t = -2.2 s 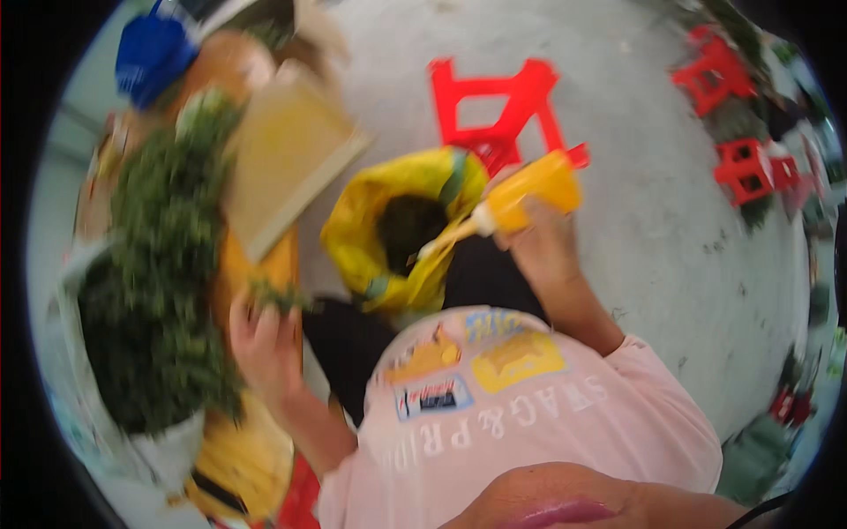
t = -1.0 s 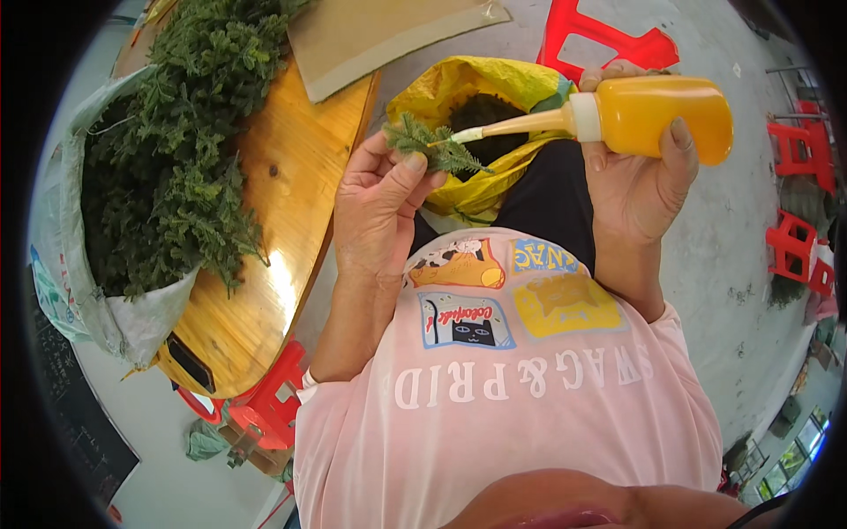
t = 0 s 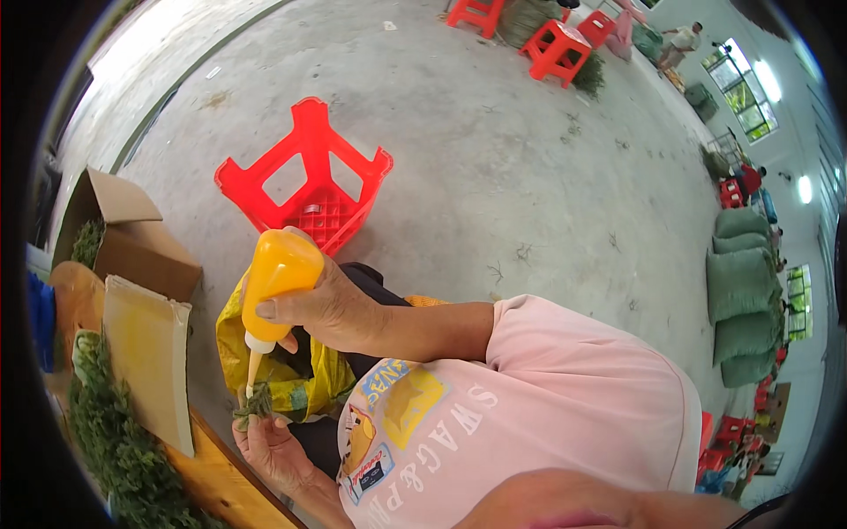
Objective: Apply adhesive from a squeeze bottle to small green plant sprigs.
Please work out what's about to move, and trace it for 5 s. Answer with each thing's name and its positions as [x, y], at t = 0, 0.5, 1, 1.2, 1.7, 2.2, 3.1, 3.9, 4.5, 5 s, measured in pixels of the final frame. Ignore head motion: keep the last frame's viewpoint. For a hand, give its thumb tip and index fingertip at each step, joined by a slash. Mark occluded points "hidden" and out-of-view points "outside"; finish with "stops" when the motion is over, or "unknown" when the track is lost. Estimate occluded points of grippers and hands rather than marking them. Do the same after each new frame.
yellow squeeze bottle: [278, 282] [282, 290] [278, 298] [274, 302] [274, 312] [275, 314] [284, 307] [289, 307] [317, 249] [285, 278]
small green sprig: [254, 403] [260, 409] [261, 414] [263, 411] [270, 407] [270, 412] [269, 412] [268, 415] hidden hidden
left hand: [252, 422]/[247, 418] [257, 417]/[251, 413] [262, 430]/[250, 416] [267, 428]/[256, 414] [272, 426]/[263, 413] [272, 428]/[259, 416] [270, 427]/[258, 417] [268, 431]/[256, 422] [269, 414]/[247, 411] outside
right hand: [262, 309]/[261, 259] [270, 301]/[269, 296] [286, 287]/[258, 275] [281, 292]/[254, 279] [277, 303]/[253, 289] [279, 309]/[253, 293] [284, 304]/[265, 289] [285, 296]/[262, 283] [317, 241]/[303, 228] [279, 276]/[270, 260]

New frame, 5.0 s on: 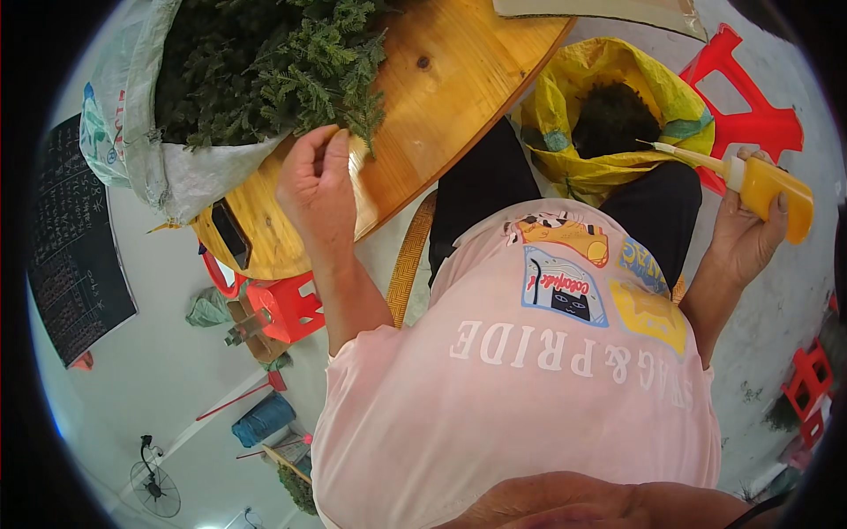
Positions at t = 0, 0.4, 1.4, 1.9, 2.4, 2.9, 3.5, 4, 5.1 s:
yellow squeeze bottle: [766, 189] [763, 183] [768, 183] [754, 175] [754, 177] [760, 184] [763, 189] [777, 202] [762, 182]
small green sprig: [359, 122] [380, 125] [571, 151] [574, 154] [572, 152] [570, 147] [568, 144] [593, 125] hidden
left hand: [339, 133]/[332, 127] [375, 135]/[369, 126] [586, 155]/[585, 131] [585, 155]/[589, 134] [581, 154]/[585, 136] [578, 154]/[579, 133] [575, 152]/[571, 130] [596, 131]/[595, 111] [354, 99]/[344, 82]
right hand: [779, 194]/[773, 167] [775, 185]/[773, 160] [798, 222]/[782, 152] [778, 198]/[762, 137] [784, 182]/[756, 131] [781, 191]/[764, 145] [781, 190]/[767, 153] [792, 214]/[786, 174] [775, 185]/[770, 156]

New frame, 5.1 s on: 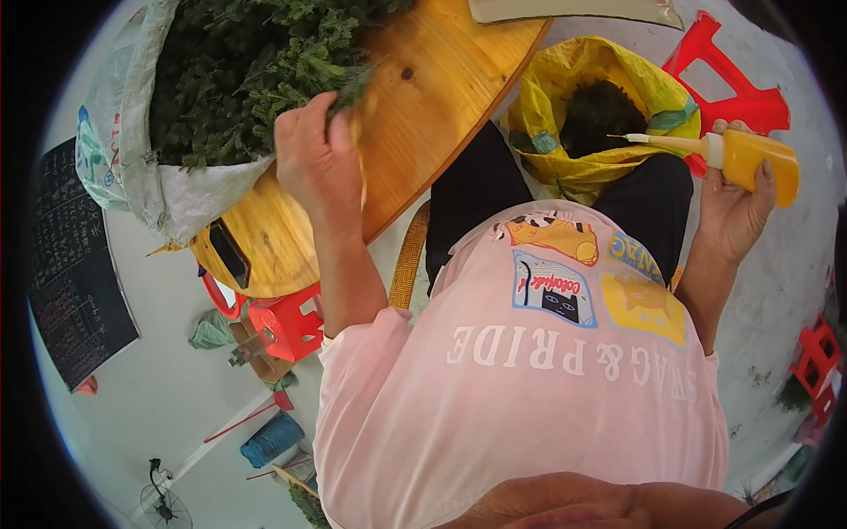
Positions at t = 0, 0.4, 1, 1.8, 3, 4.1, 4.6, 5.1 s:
yellow squeeze bottle: [750, 163] [747, 161] [757, 167] [739, 156] [749, 166] [755, 169] [773, 188] [749, 164]
small green sprig: [347, 90] [425, 102] [566, 141] [585, 142] [582, 148] [579, 155] hidden hidden
left hand: [344, 113]/[333, 97] [393, 132]/[392, 109] [513, 137]/[528, 131] [540, 141]/[551, 138] [539, 146]/[552, 146] [539, 155]/[551, 155] [583, 119]/[561, 93] [308, 111]/[298, 110]
right hand: [763, 164]/[757, 136] [765, 164]/[753, 130] [790, 198]/[766, 136] [764, 170]/[740, 117] [767, 176]/[748, 132] [773, 176]/[764, 142] [785, 197]/[782, 169] [762, 165]/[755, 138]

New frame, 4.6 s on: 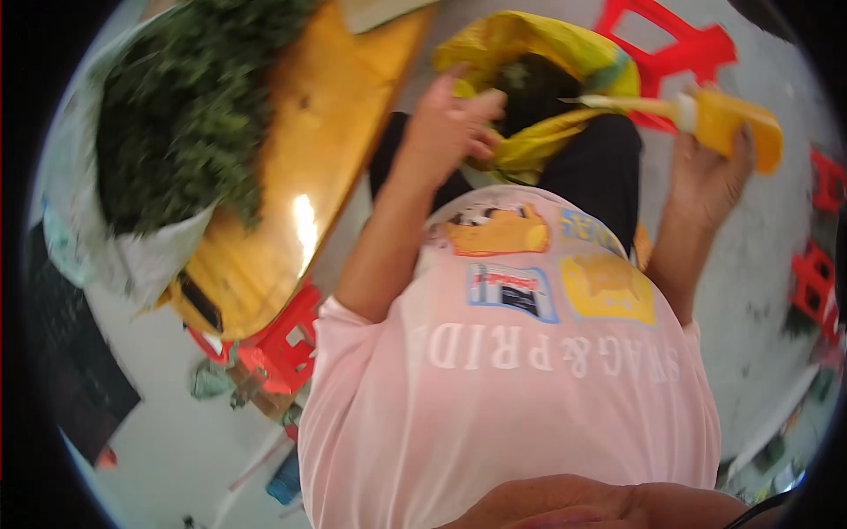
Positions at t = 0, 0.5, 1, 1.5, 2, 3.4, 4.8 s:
yellow squeeze bottle: [724, 126] [690, 105] [680, 95] [674, 86] [674, 88] [671, 83] [686, 101]
small green sprig: hidden hidden hidden [272, 179] [263, 178] [440, 148] [447, 138]
left hand: [497, 99]/[475, 77] [233, 155]/[225, 155] [229, 188]/[224, 180] [286, 206]/[270, 209] [259, 191]/[262, 187] [447, 157]/[444, 124] [451, 143]/[448, 119]
right hand: [740, 132]/[732, 103] [705, 102]/[693, 76] [693, 90]/[684, 64] [686, 83]/[679, 59] [689, 85]/[679, 60] [718, 92]/[652, 31] [713, 99]/[675, 52]

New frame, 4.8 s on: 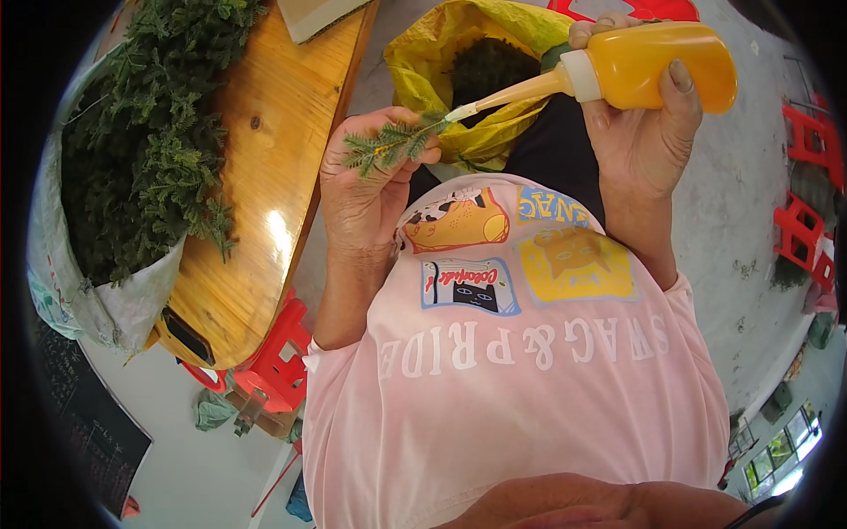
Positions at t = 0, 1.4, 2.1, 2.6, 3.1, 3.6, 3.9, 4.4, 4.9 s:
yellow squeeze bottle: [646, 66] [682, 74] [647, 60] [622, 48] [606, 36] [589, 34] [604, 41] [623, 51] [637, 60]
small green sprig: hidden [209, 233] [203, 225] [312, 169] [381, 139] [394, 135] stops
left hand: [398, 148]/[391, 123] [370, 150]/[360, 129] [204, 229]/[196, 220] [302, 181]/[296, 160] [371, 150]/[364, 134] [387, 141]/[381, 132] [384, 141]/[378, 133] stops
right hand: [676, 61]/[629, 15] [704, 77]/[680, 45] [665, 56]/[642, 27] [665, 46]/[623, 3] [646, 30]/outside [626, 19]/outside [639, 35]/outside [662, 44]/[610, 4] [677, 59]/[631, 16]

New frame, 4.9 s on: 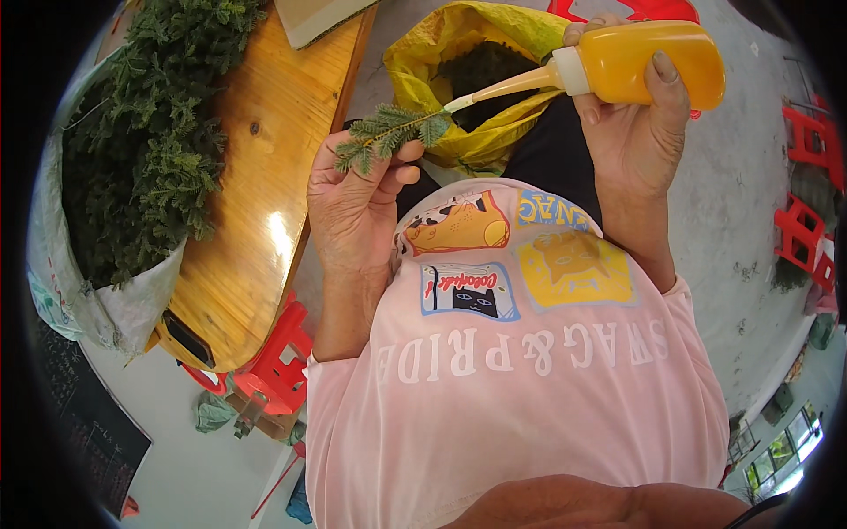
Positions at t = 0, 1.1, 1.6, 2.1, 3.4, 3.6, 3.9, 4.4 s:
yellow squeeze bottle: [635, 63] [686, 79] [658, 66] [637, 57] [568, 65] [568, 65] [584, 64] [603, 66]
small green sprig: hidden hidden [195, 198] [212, 244] [389, 176] stops
left hand: [376, 146]/[372, 138] [370, 138]/[350, 101] [201, 212]/[188, 214] [206, 265]/[204, 251] [361, 173]/[366, 159] unknown
right hand: [676, 62]/[629, 19] [708, 84]/[684, 52] [676, 67]/[658, 39] [659, 58]/[635, 27] [580, 50]/[534, 26] [592, 49]/[538, 17] [613, 50]/[554, 14] [641, 56]/[573, 17]

